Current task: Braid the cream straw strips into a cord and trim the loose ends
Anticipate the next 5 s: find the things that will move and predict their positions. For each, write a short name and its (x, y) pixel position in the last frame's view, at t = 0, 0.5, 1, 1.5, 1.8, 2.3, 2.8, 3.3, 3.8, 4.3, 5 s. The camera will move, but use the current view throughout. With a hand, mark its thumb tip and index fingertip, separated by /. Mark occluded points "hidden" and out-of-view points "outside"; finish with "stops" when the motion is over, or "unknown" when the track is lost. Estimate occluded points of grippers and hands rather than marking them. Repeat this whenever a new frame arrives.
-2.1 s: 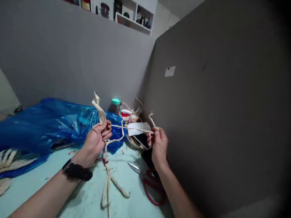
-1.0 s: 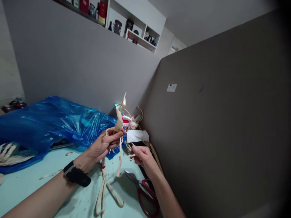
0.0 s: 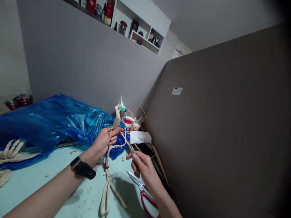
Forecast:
wide cream straw strip: (117, 121) (116, 122) (123, 129) (117, 131) (129, 136) (131, 144) (129, 144) (131, 149) (133, 147) (131, 147) (142, 135)
left hand: (122, 127)/(123, 130) (119, 127)/(121, 128) (127, 134)/(128, 137) (122, 130)/(124, 133) (131, 141)/(134, 141) (138, 148)/(135, 147) (132, 142)/(129, 144) (135, 149)/(132, 149) (133, 154)/(135, 147) (134, 154)/(133, 150) (114, 134)/(113, 133)
right hand: (131, 152)/(127, 160) (134, 154)/(129, 166) (131, 145)/(126, 151) (148, 141)/(144, 149) (141, 144)/(138, 148) (132, 149)/(133, 154) (134, 149)/(135, 154) (131, 153)/(132, 154) (132, 151)/(132, 152) (132, 151)/(132, 157) (176, 139)/(175, 145)

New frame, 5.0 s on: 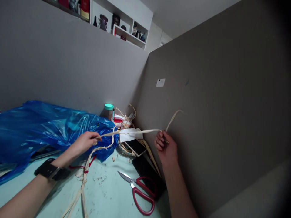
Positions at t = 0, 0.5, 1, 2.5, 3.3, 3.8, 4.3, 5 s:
wide cream straw strip: (130, 133) (123, 153) (121, 144) (96, 151) (94, 157) (78, 215) outside outside
long cream straw strip: hidden (148, 126) hidden hidden hidden hidden hidden outside
thin cream straw strip: hidden (155, 123) (139, 173) stops
left hand: (101, 135)/(101, 135) (123, 163)/(125, 158) (126, 141)/(125, 147) (90, 116)/(88, 120) (101, 125)/(97, 131) (111, 164)/(114, 167) (94, 171)/(95, 170) (97, 175)/(97, 168)
right hand: (161, 131)/(162, 138) (143, 141)/(143, 137) (122, 149)/(124, 159) (105, 171)/(104, 183) (111, 161)/(107, 162) (109, 159)/(105, 160) (92, 174)/(94, 166) (89, 187)/(90, 190)

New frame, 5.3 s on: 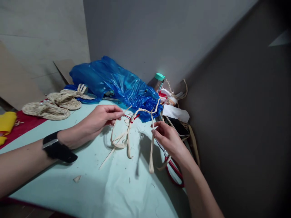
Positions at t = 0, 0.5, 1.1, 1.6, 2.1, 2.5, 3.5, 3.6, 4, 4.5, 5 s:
wide cream straw strip: (114, 130) (87, 127) (109, 146) (125, 129) (118, 140) (120, 141) (108, 151) (106, 150) (134, 131) (136, 135) (147, 166)
long cream straw strip: (152, 148) (157, 132) stops
left hand: (127, 115)/(125, 116) (115, 110)/(112, 109) (137, 134)/(134, 132) (137, 131)/(134, 132) (136, 128)/(134, 131) (135, 132)/(132, 135) (135, 133)/(133, 135) (134, 134)/(131, 135) (131, 135)/(130, 137) (135, 141)/(136, 147) (138, 135)/(136, 139)
right hand: (153, 131)/(151, 130) (130, 137)/(131, 138) (135, 134)/(137, 136) (135, 130)/(136, 136) (135, 130)/(136, 136) (135, 130)/(136, 135) (136, 129)/(137, 135) (136, 129)/(136, 135) (135, 131)/(134, 135) (136, 131)/(135, 135) (136, 131)/(140, 131)

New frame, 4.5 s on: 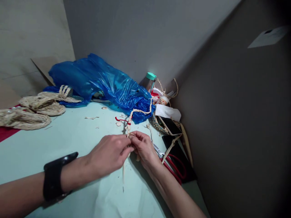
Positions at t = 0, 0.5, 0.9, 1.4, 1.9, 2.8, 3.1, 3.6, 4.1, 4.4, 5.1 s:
wide cream straw strip: (128, 139) (141, 172) (139, 174) (131, 184) (135, 176) (145, 177) (144, 173) (141, 174) (128, 145) (123, 145) (101, 180)
left hand: (128, 146)/(130, 152) (131, 139)/(129, 143) (130, 137)/(128, 143) (129, 136)/(123, 143) (130, 138)/(131, 141) (126, 140)/(125, 148) (131, 160)/(126, 168) (128, 136)/(128, 133) (126, 142)/(123, 147) (129, 140)/(127, 145) (126, 142)/(126, 140)
right hand: (128, 136)/(128, 139) (129, 135)/(133, 134) (129, 137)/(131, 133) (134, 150)/(130, 142) (129, 138)/(132, 136) (127, 137)/(128, 149) (127, 138)/(123, 139) (125, 139)/(124, 143) (132, 151)/(130, 151) (123, 152)/(123, 152) (127, 139)/(130, 152)

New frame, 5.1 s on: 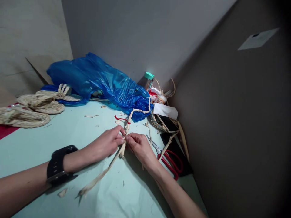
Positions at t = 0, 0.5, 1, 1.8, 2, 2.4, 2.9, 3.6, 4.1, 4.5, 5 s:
wide cream straw strip: (102, 174) (122, 141) (91, 164) (100, 164) (100, 164) (102, 164) (101, 164) (99, 168) (104, 164) (102, 165) (105, 164)
long cream straw strip: (150, 133) (150, 133) (150, 133) (154, 153) (153, 151) (151, 154) (138, 175) (132, 179) (134, 178) (128, 177) (131, 175)
left hand: (125, 138)/(126, 137) (127, 158)/(126, 161) (131, 136)/(128, 140) (129, 135)/(120, 143) (129, 134)/(121, 143) (128, 136)/(125, 142) (127, 137)/(125, 143) (130, 140)/(129, 145) (128, 137)/(126, 142) (128, 140)/(126, 142) (126, 139)/(123, 143)
right hand: (126, 136)/(130, 148) (126, 136)/(122, 141) unknown

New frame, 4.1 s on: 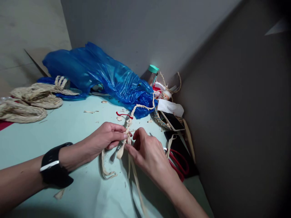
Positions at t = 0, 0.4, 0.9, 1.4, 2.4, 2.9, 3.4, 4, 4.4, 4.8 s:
wide cream straw strip: (103, 165) (101, 166) (104, 164) (103, 167) (100, 168) (124, 174) (133, 178) (139, 178) (144, 178) (140, 183)
long cream straw strip: (137, 182) (129, 181) (132, 180) (126, 140) (148, 199) (142, 187) (129, 186) (114, 185) (104, 185) (99, 191)
left hand: (130, 135)/(127, 140) (129, 138)/(127, 140) (127, 137)/(124, 142) (131, 137)/(125, 143) (127, 138)/(124, 146) (133, 142)/(126, 155) (132, 140)/(131, 144) (132, 139)/(128, 148) (133, 142)/(132, 145) (130, 146)/(129, 144)
right hand: (128, 145)/(132, 143) (129, 144)/(129, 146) (130, 140)/(132, 152) (128, 154)/(120, 148) (129, 136)/(132, 149) (128, 136)/(126, 142) (127, 142)/(121, 143) (127, 160)/(121, 154) (132, 136)/(126, 139) (130, 139)/(132, 151)

